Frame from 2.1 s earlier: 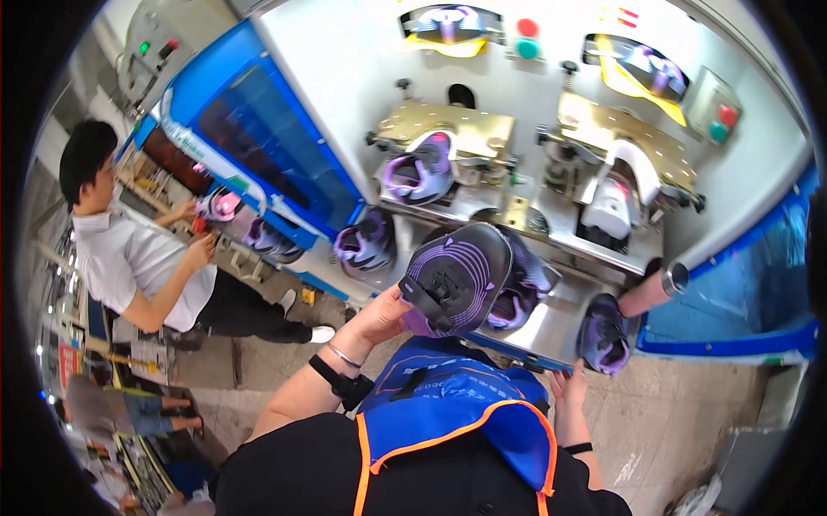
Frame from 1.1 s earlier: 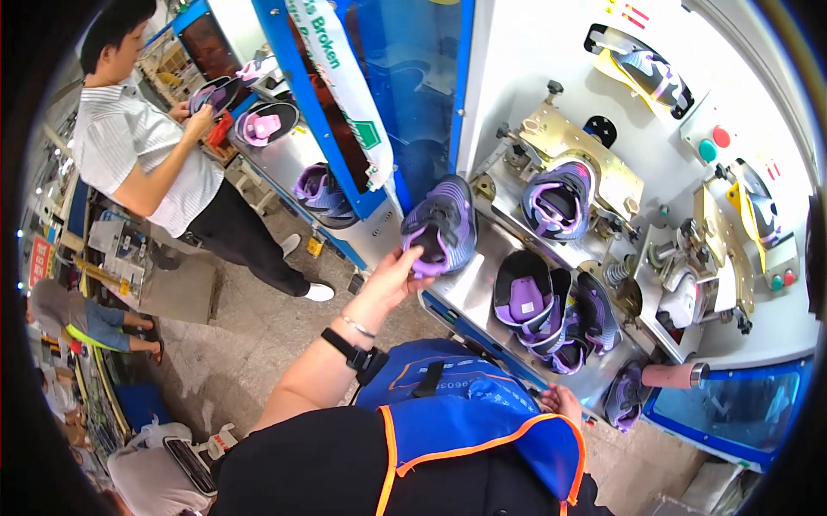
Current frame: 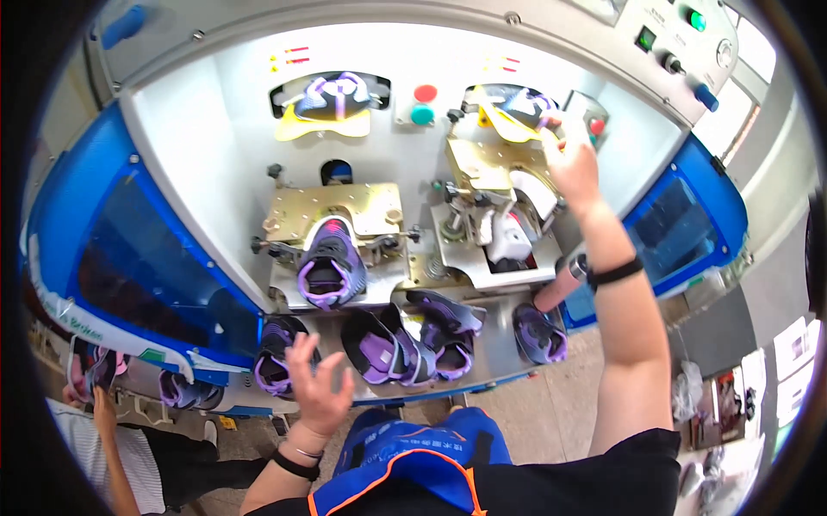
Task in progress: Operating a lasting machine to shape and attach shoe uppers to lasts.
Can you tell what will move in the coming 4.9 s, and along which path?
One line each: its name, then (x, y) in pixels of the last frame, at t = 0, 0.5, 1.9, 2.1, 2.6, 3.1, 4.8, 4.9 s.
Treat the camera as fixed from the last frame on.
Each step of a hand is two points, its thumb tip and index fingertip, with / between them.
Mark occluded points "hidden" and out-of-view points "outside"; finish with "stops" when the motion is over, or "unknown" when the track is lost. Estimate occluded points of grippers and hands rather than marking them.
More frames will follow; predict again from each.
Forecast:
black and purple shoe upper: (527, 107) (527, 107) (532, 116) (541, 188) (516, 242) stops
left hand: (347, 374)/(339, 357) (389, 388)/(385, 379) (480, 362)/(477, 355) (495, 347)/(495, 337) (514, 274)/(520, 274) (511, 270)/(514, 278) (503, 286)/(511, 293) (502, 286)/(510, 292)
right hand: (547, 136)/(550, 127) (556, 119)/(574, 110) (545, 125)/(551, 124) (546, 235)/(556, 228) (522, 265)/(529, 240) (507, 255)/(510, 239) (506, 265)/(507, 249) (505, 265)/(507, 248)

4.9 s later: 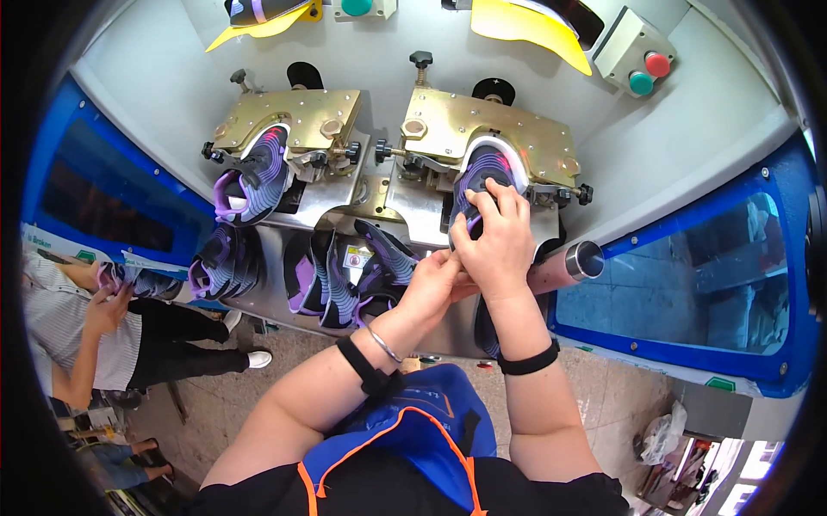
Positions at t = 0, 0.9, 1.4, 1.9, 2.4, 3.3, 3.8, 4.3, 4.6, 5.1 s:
black and purple shoe upper: (385, 252) (382, 270) (415, 222) (406, 285) (484, 350) (506, 316) stops
black and purple shoe upper: (375, 292) (375, 292) (375, 292) (375, 292) (375, 292) (393, 291) (522, 51) (526, 11) stops
left hand: (459, 245)/(471, 256) (348, 303)/(360, 297) (376, 257)/(401, 233) (343, 213)/(368, 227) (395, 274)/(404, 280) (307, 284)/(315, 289) (291, 299)/(298, 303) (265, 312)/(272, 316) (271, 309)/(278, 312) (265, 283)/(270, 287)
right hand: (464, 218)/(474, 197) (417, 316)/(427, 284) (413, 340)/(419, 322) (432, 367)/(423, 354) (478, 410)/(494, 400) (383, 345)/(391, 325) (524, 108)/(578, 84) (619, 71)/(636, 87) (631, 92)/(633, 89) (255, 259)/(242, 229)

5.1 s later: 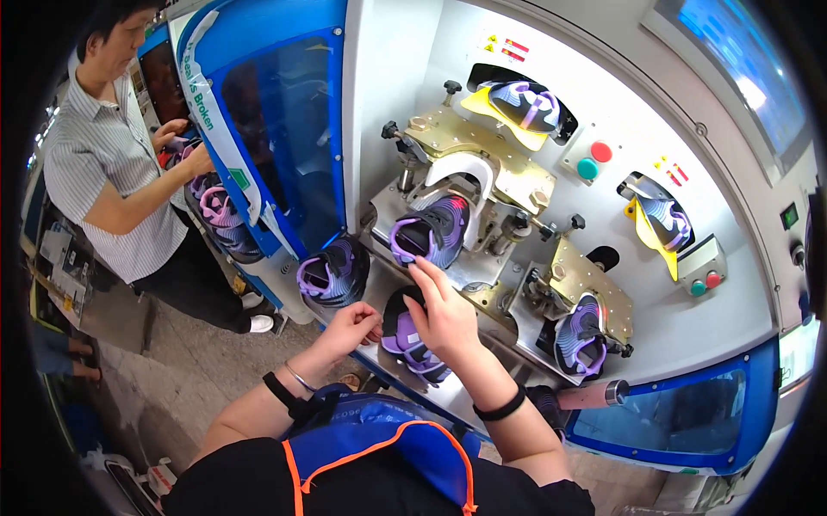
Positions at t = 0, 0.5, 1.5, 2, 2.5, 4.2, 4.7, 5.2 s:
black and purple shoe upper: (430, 232) (437, 249) (333, 250) (328, 262) stops
black and purple shoe upper: (523, 104) (523, 104) (523, 104) (537, 108) (426, 236) (432, 225) stops
black and purple shoe upper: (438, 346) (438, 346) (438, 346) (438, 346) (438, 346) (438, 346) (438, 346) (434, 317)
left hand: (377, 315)/(377, 320) (330, 296)/(331, 297) (321, 289)/(321, 247) (352, 291)/(359, 266) (391, 258)/(412, 267) (398, 241)/(418, 255) (394, 243)/(412, 257) (385, 305)/(390, 307)
right hand: (412, 301)/(419, 271) (423, 305)/(434, 293) (317, 286)/(318, 267) (534, 111)/(556, 111) (392, 278)/(405, 265) (402, 238)/(422, 220) (405, 283)/(417, 263) (486, 345)/(475, 341)

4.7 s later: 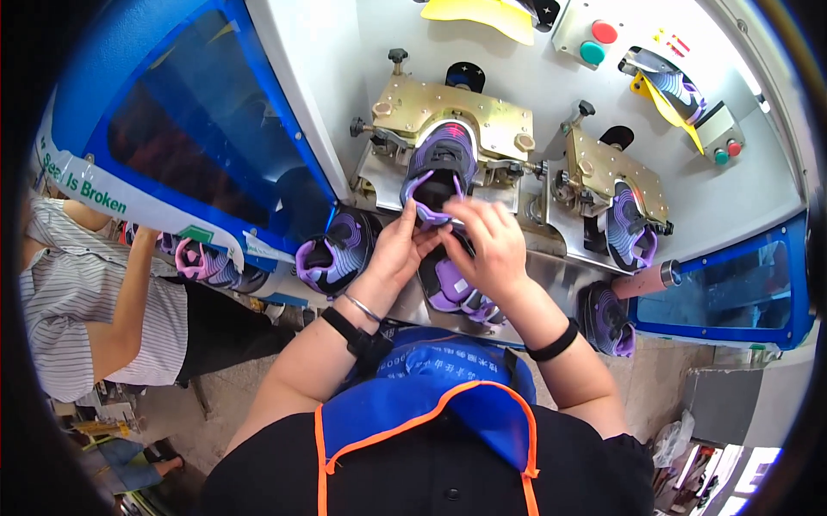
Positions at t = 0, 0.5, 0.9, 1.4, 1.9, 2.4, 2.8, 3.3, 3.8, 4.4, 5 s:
black and purple shoe upper: (481, 303) (484, 266) (501, 252) (511, 17) outside stops
black and purple shoe upper: (447, 280) (447, 280) (447, 280) (447, 280) (447, 280) (447, 280) (492, 292) (550, 306) (515, 292) (458, 283) (466, 272)
left hand: (405, 201)/(428, 207) (424, 272)/(427, 269) (457, 244)/(472, 223) (367, 237)/(402, 227) (337, 255)/(366, 252) (425, 260)/(437, 267) (489, 287)/(488, 295) (511, 334)/(527, 317) (484, 325)/(479, 265) (442, 339)/(450, 317) (544, 331)/(569, 302)
right hand: (440, 244)/(446, 217) (545, 274)/(532, 273) (551, 309)/(563, 295) (529, 56)/(542, 35) (548, 81)/(589, 62) (543, 256)/(548, 257) (489, 323)/(498, 313) (560, 331)/(572, 299) (536, 304)/(545, 286) (606, 280)/(621, 275) (567, 338)/(570, 346)

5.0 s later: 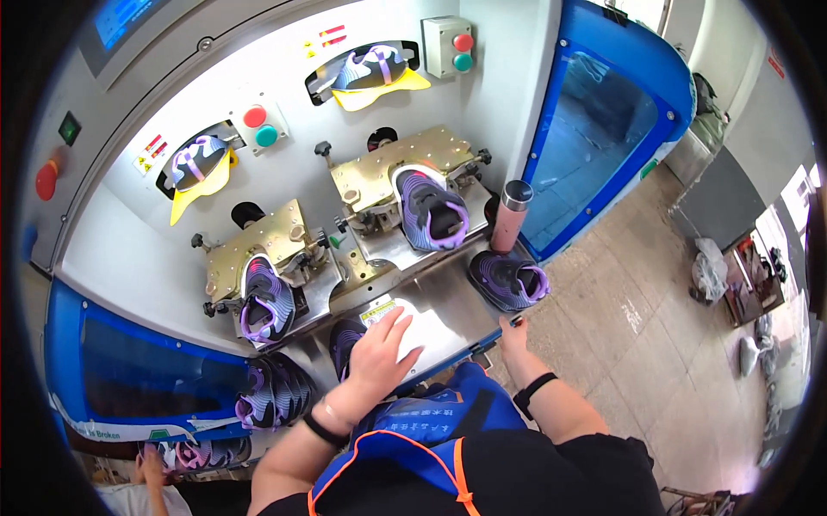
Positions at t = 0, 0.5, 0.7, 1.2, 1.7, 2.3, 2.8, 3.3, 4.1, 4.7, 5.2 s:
black and purple shoe upper: (430, 209) (453, 252) (502, 300) (528, 274) (494, 279) stops
black and purple shoe upper: (370, 67) (370, 67) (370, 67) (370, 67) (370, 67) (370, 67) (359, 68) (445, 233) (416, 200) stops
left hand: (422, 348)/(414, 315) (448, 279)/(453, 262) (480, 300)/(484, 285) (525, 272)/(513, 253) (463, 312)/(456, 299) (395, 374)/(390, 365) (404, 371)/(403, 362) (433, 296)/(441, 289) (429, 231)/(441, 232) (431, 233)/(442, 234) (429, 241)/(444, 242)
right hand: (501, 313)/(517, 313) (487, 331)/(485, 331) (509, 335)/(511, 328) (554, 313)/(565, 282) (504, 174)/(497, 155) (436, 37)/(457, 42) (371, 75)/(381, 62) (460, 275)/(469, 263) (417, 223)/(414, 208) stops

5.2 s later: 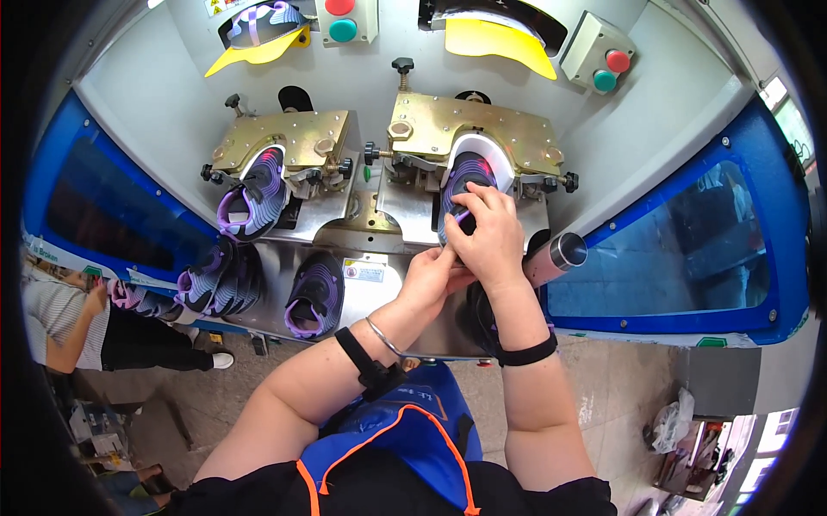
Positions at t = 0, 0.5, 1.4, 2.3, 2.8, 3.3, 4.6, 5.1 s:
black and purple shoe upper: (491, 318) (491, 318) (491, 318) (491, 318) (491, 318) (491, 318) (521, 325) (432, 315)
black and purple shoe upper: (468, 191) (469, 195) (472, 208) stops
black and purple shoe upper: (220, 277) (220, 277) (220, 277) (220, 277) (224, 280) (245, 292) (343, 321) (377, 309)
black and purple shoe upper: (314, 295) (314, 295) (318, 296) (503, 19) (503, 19) (503, 19) (503, 19) hidden
stack of black and purple shoe uppers: (227, 280) (227, 280) (227, 280) (227, 280) (232, 280) (252, 289) (343, 312) (364, 296)
stack of black and purple shoe uppers: (485, 319) (485, 319) (485, 319) (485, 319) (485, 319) (485, 319) (509, 326) (427, 320)
left hand: (454, 239)/(468, 250) (447, 246)/(461, 258) (261, 320)/(264, 322) (246, 334)/(248, 336) (202, 284)/(198, 285) (216, 316)/(206, 305) (320, 302)/(333, 306) (365, 298)/(366, 297)
right hand: (452, 218)/(461, 202) (453, 226)/(459, 206) (329, 333)/(336, 310) (601, 77)/(606, 72) (276, 284)/(283, 291) (248, 292)/(257, 298) (575, 344)/(567, 340) (451, 344)/(464, 334)

